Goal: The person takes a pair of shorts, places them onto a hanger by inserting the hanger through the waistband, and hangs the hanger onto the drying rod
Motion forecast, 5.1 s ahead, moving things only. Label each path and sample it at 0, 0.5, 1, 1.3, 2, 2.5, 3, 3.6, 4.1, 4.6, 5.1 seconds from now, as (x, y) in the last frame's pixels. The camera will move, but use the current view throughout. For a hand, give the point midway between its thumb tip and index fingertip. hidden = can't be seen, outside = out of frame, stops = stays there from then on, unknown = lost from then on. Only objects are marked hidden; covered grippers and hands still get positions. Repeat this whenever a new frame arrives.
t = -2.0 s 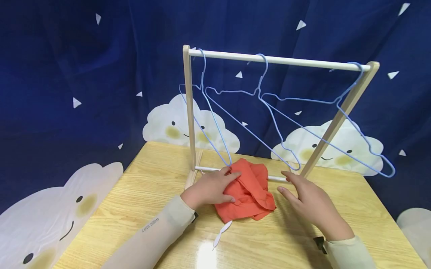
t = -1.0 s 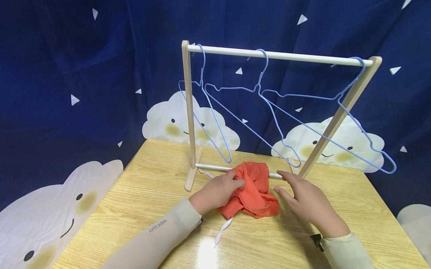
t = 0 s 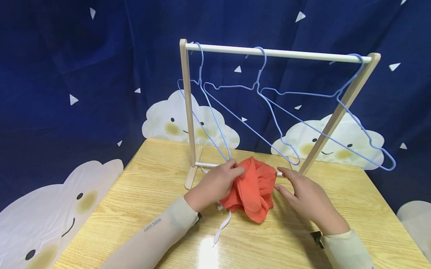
orange-red shorts with white drawstring: (252, 188) (256, 187) (259, 189) (262, 192) (260, 189) (261, 184) (260, 187) (258, 199) (260, 204) (253, 215) (252, 216)
left hand: (238, 177) (241, 170) (242, 171) (244, 173) (243, 171) (240, 170) (240, 175) (241, 185) (250, 174) (262, 182) (260, 185)
right hand: (279, 176) (278, 174) (277, 177) (277, 180) (289, 176) (298, 166) (295, 167) (295, 167) (290, 174) (270, 185) (265, 188)

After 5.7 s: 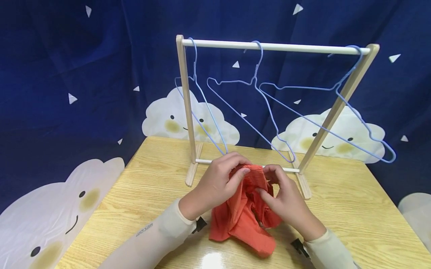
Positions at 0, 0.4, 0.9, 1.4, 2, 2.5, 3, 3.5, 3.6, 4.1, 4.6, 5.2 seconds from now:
orange-red shorts with white drawstring: (244, 209) (244, 209) (245, 206) (255, 210) (254, 216) (253, 224) (252, 220) (250, 221) (247, 221) (236, 214) (241, 206) (248, 201)
left hand: (253, 168) (247, 164) (239, 159) (240, 169) (252, 182) (267, 202) (259, 186) (251, 190) (244, 188) (221, 184) (213, 177) (213, 160)
right hand: (262, 180) (261, 185) (274, 186) (287, 182) (281, 184) (275, 184) (265, 188) (264, 196) (267, 198) (282, 193) (297, 184) (315, 177)

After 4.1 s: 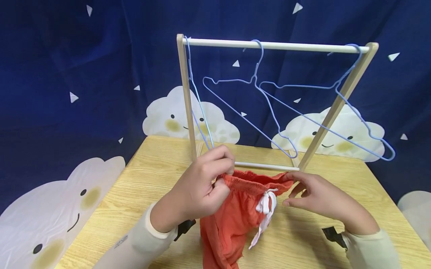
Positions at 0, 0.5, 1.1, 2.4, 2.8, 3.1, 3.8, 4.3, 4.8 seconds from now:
orange-red shorts with white drawstring: (236, 211) (241, 203) (248, 198) (252, 203) (248, 207) (245, 207) (240, 209) (234, 213) (232, 216)
left hand: (221, 182) (214, 175) (213, 158) (203, 163) (209, 172) (212, 173) (208, 168) (210, 172) (215, 179)
right hand: (282, 191) (297, 182) (314, 175) (321, 174) (315, 176) (310, 181) (302, 188) (291, 203) (283, 215)

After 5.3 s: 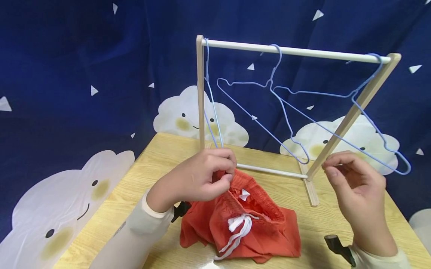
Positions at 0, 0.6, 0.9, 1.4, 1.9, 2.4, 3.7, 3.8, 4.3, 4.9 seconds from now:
blue wire hanger: (267, 110) (267, 110) (265, 109) (263, 109) (268, 104) (282, 120) (312, 149) (311, 153) (298, 169) (299, 169)
left hand: (226, 180) (227, 181) (227, 182) (226, 182) (226, 182) (224, 180) (222, 175) (224, 174) stops
right hand: (326, 166) (298, 137) (287, 140) (284, 142) (293, 144) (297, 157) (323, 176) (324, 179) (322, 188) (324, 189)

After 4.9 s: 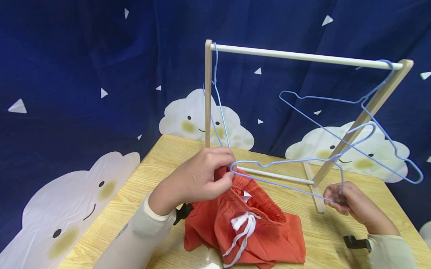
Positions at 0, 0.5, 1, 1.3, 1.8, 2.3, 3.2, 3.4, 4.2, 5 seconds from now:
orange-red shorts with white drawstring: (243, 222) (243, 222) (242, 221) (241, 220) (240, 221) (240, 224) (238, 227) (238, 228) (234, 230) (230, 229)
blue wire hanger: (306, 175) (301, 178) (296, 179) (294, 179) (293, 179) (288, 184) (279, 188) (276, 189) (266, 190) (249, 194)
left hand: (230, 176) (233, 176) (237, 175) (240, 172) (242, 174) (251, 179) (251, 189) (252, 190) (251, 193) (255, 192)
right hand: (332, 195) (334, 195) (329, 198) (328, 198) (327, 197) (323, 198) (317, 198) (313, 199) (305, 200) (293, 203)

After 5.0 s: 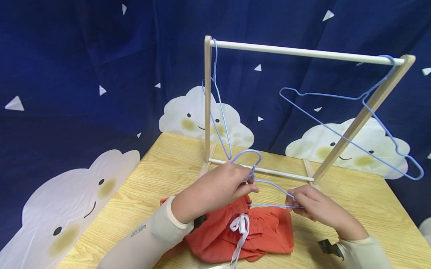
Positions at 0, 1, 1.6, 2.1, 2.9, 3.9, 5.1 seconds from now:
orange-red shorts with white drawstring: (230, 226) (224, 223) (230, 219) (232, 206) (231, 193) stops
blue wire hanger: (249, 192) (245, 188) (255, 184) (274, 173) (272, 160) (274, 151) (273, 156)
left hand: (255, 189) (252, 183) (240, 183) (228, 173) (228, 153) (229, 147) (231, 146)
right hand: (293, 200) (288, 198) (297, 195) (311, 190) (325, 174) (268, 196) (260, 203)

